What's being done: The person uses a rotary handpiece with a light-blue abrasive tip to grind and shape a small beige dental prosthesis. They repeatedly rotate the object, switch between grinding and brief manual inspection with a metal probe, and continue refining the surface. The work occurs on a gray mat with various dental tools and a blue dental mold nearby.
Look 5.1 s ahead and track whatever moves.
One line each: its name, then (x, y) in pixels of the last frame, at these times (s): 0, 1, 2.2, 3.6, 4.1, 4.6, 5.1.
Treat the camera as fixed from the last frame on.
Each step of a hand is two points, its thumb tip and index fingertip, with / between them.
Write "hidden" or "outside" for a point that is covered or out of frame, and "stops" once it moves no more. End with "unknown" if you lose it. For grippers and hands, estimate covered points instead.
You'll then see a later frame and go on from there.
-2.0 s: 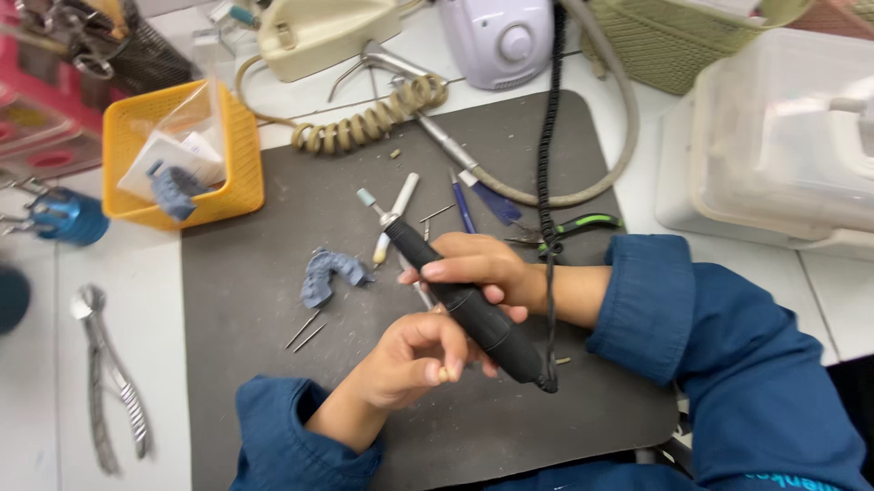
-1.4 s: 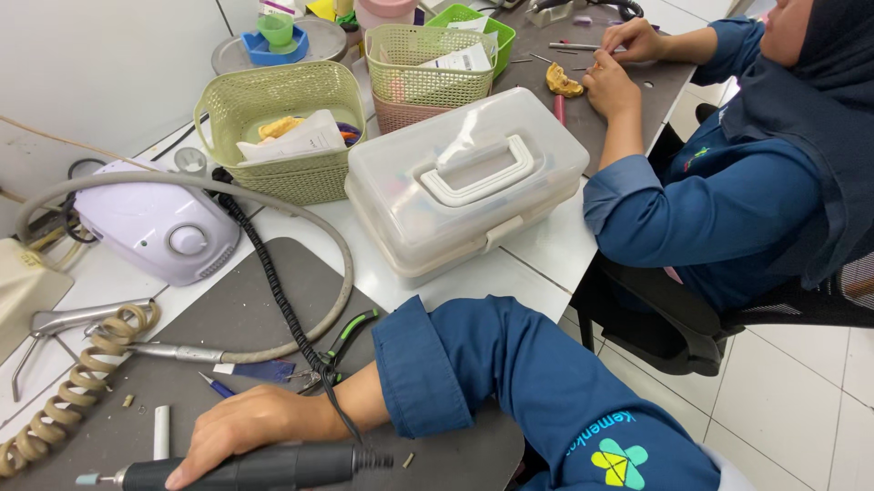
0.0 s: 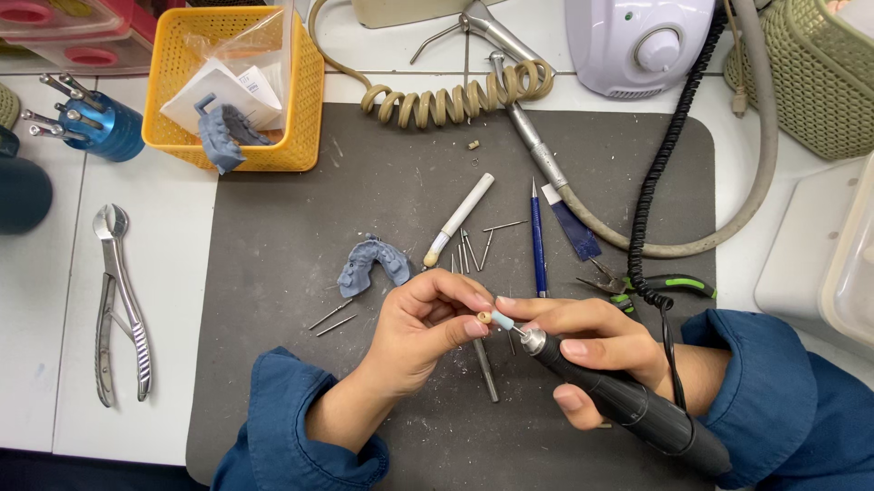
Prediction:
black rotary handpiece with light-blue tip: (623, 398) (637, 387) (633, 395) (636, 402) (639, 399) (640, 398) (635, 403)
left hand: (480, 325)/(477, 306) (481, 321)/(482, 308) (483, 328)/(479, 314) (484, 331)/(480, 318) (488, 333)/(483, 317) (487, 336)/(476, 324) (488, 334)/(477, 325)
right hand: (555, 392)/(565, 347) (574, 370)/(575, 325) (569, 382)/(569, 337) (574, 386)/(575, 341) (579, 384)/(579, 337) (578, 381)/(581, 334) (573, 388)/(577, 340)

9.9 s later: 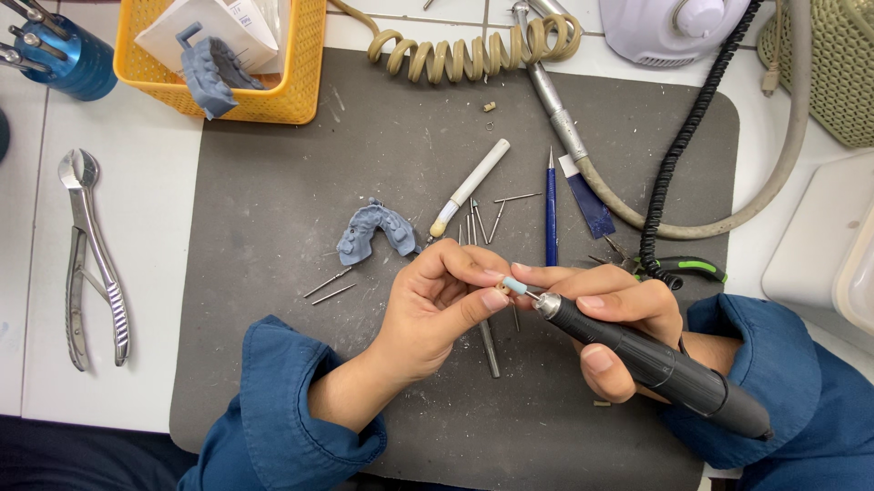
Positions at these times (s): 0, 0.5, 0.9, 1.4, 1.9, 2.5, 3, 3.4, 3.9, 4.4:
right hand: (590, 344)/(592, 299) (587, 352)/(592, 308) (583, 351)/(593, 304) (580, 358)/(593, 310) (578, 363)/(588, 314) (580, 353)/(595, 306) (586, 347)/(597, 300) (577, 357)/(591, 310) (585, 349)/(597, 302) (577, 353)/(588, 309)

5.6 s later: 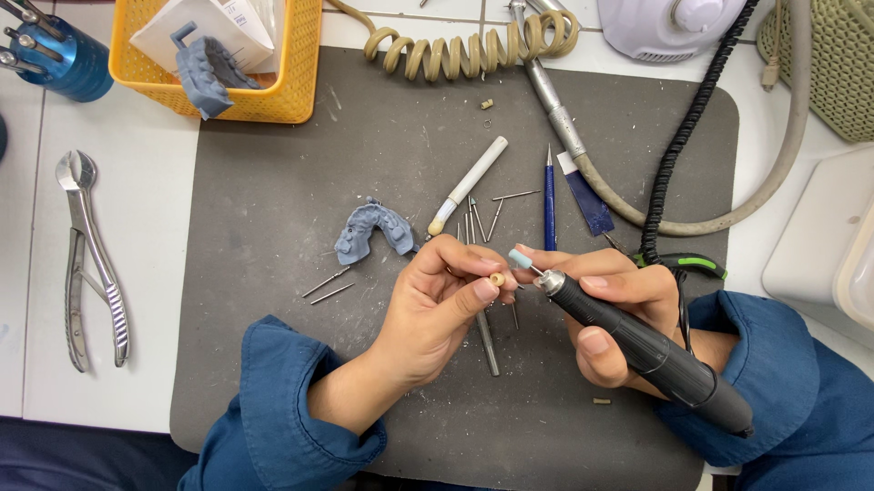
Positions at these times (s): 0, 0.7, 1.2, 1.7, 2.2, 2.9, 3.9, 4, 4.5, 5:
black rotary handpiece with light-blue tip: (645, 351) (630, 369) (639, 361) (638, 363) (638, 361) (632, 362) stops
left hand: (489, 285)/(484, 269) (507, 295)/(498, 288) (482, 280)/(487, 266) (481, 277)/(487, 265) (480, 277)/(494, 266) (476, 279)/(489, 263) (479, 282)/(472, 275) stops
right hand: (587, 329)/(595, 281) (567, 360)/(581, 313) (573, 341)/(584, 299) (570, 342)/(579, 300) (572, 339)/(583, 293) (566, 341)/(573, 298) (562, 347)/(570, 304) (562, 343)/(570, 300) (560, 349)/(571, 306) (566, 344)/(574, 303)

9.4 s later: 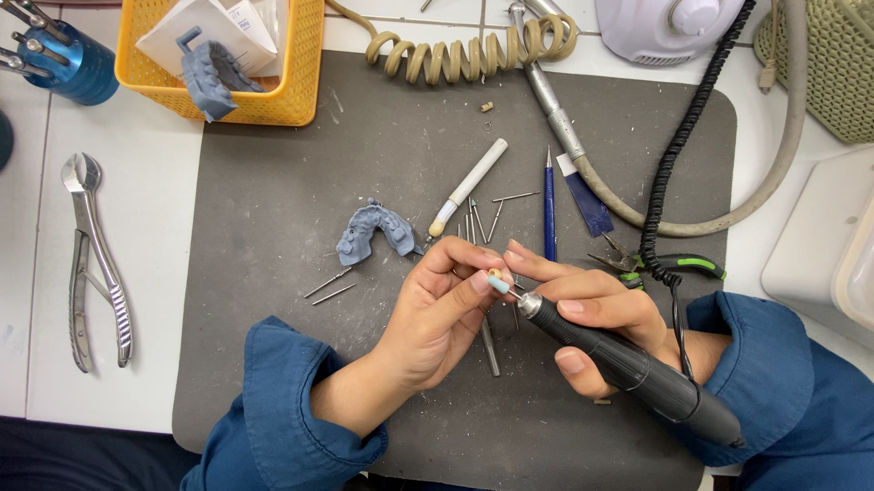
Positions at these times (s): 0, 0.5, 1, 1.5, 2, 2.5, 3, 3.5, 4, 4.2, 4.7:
black rotary handpiece with light-blue tip: (630, 367) (628, 362) (631, 359) (630, 361) (627, 365) (626, 367) (628, 363) (627, 364) (633, 355) (627, 364) (651, 319)
small beige dental prosthesis: (494, 273) (493, 275) (494, 273) (493, 273) (492, 273) (492, 273) (493, 274) (491, 272) (494, 265) (499, 266) (456, 212)
left hand: (481, 278)/(487, 264) (481, 279)/(484, 263) (481, 276)/(485, 263) (481, 278)/(486, 261) (482, 279)/(474, 270) (481, 278)/(472, 275) (482, 278)/(475, 274) (480, 277)/(474, 273) (485, 274)/(477, 263) (491, 279)/(482, 264) (449, 227)/(452, 206)
right hand: (560, 351)/(571, 308) (563, 345)/(574, 303) (563, 344)/(575, 302) (566, 346)/(574, 302) (559, 346)/(570, 302) (557, 345)/(568, 301) (558, 343)/(572, 299) (557, 341)/(568, 300) (564, 343)/(582, 295) (560, 356)/(580, 309) (572, 292)/(598, 237)

